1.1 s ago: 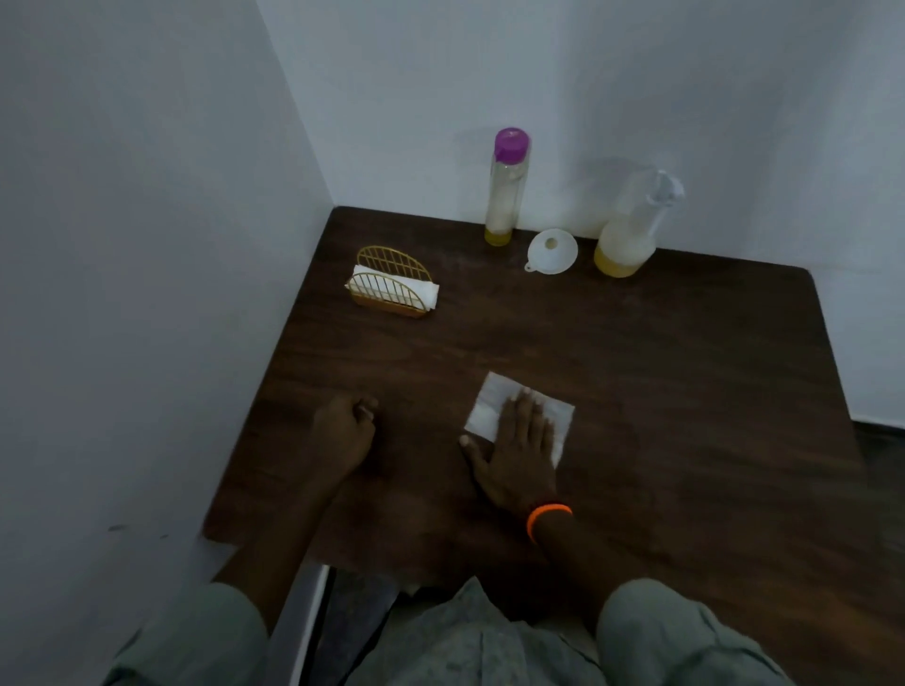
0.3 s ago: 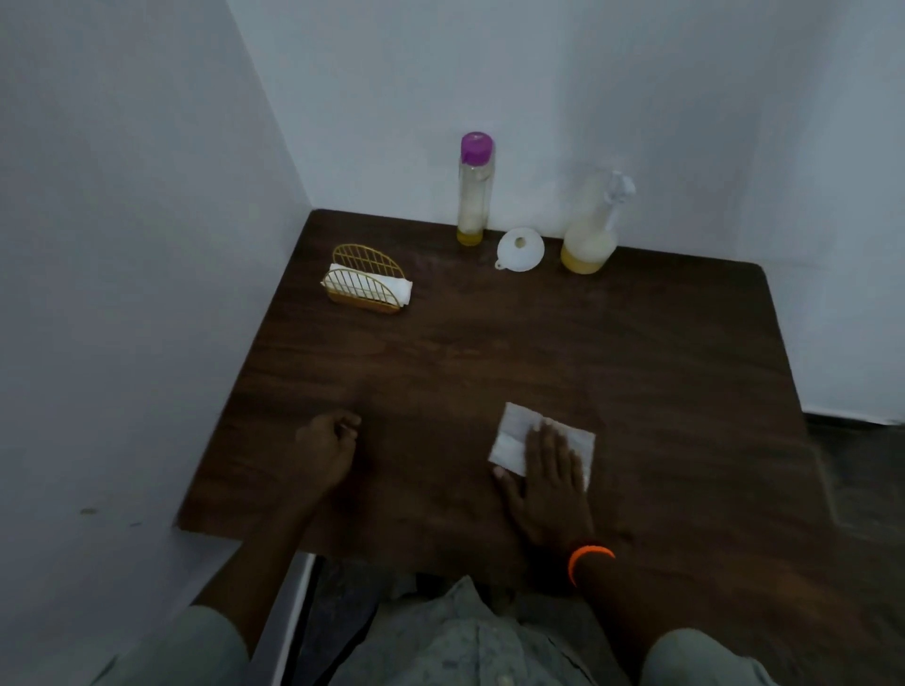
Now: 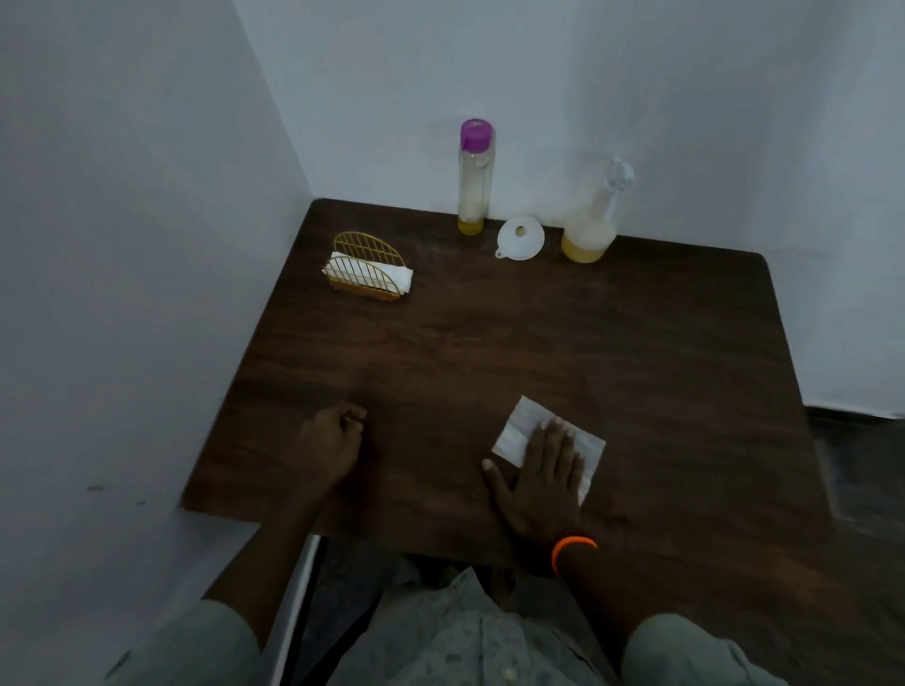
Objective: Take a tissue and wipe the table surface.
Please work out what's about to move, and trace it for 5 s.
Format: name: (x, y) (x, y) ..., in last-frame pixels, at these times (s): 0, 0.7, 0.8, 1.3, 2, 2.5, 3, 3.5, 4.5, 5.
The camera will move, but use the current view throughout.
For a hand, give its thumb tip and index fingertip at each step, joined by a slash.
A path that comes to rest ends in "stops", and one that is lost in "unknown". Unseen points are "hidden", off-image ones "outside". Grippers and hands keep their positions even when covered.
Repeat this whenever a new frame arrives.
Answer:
white paper tissue: (549, 446) (408, 496) (453, 484) (564, 509) (465, 534) (506, 537) (505, 547) (509, 589) (814, 531) (889, 450)
left hand: (349, 430)/(363, 418) (322, 485)/(327, 481) (337, 485)/(341, 480) (367, 481)/(372, 478) (363, 508)/(373, 500) (493, 562)/(484, 525) (475, 583)/(485, 550) (481, 615)/(480, 612) (781, 491)/(788, 493) (858, 427)/(852, 415)
right hand: (490, 460)/(548, 419) (377, 552)/(393, 482) (417, 532)/(439, 466) (504, 534)/(555, 479) (431, 595)/(447, 516) (518, 572)/(521, 521) (529, 605)/(524, 560) (524, 625)/(527, 611) (851, 564)/(844, 547) outside

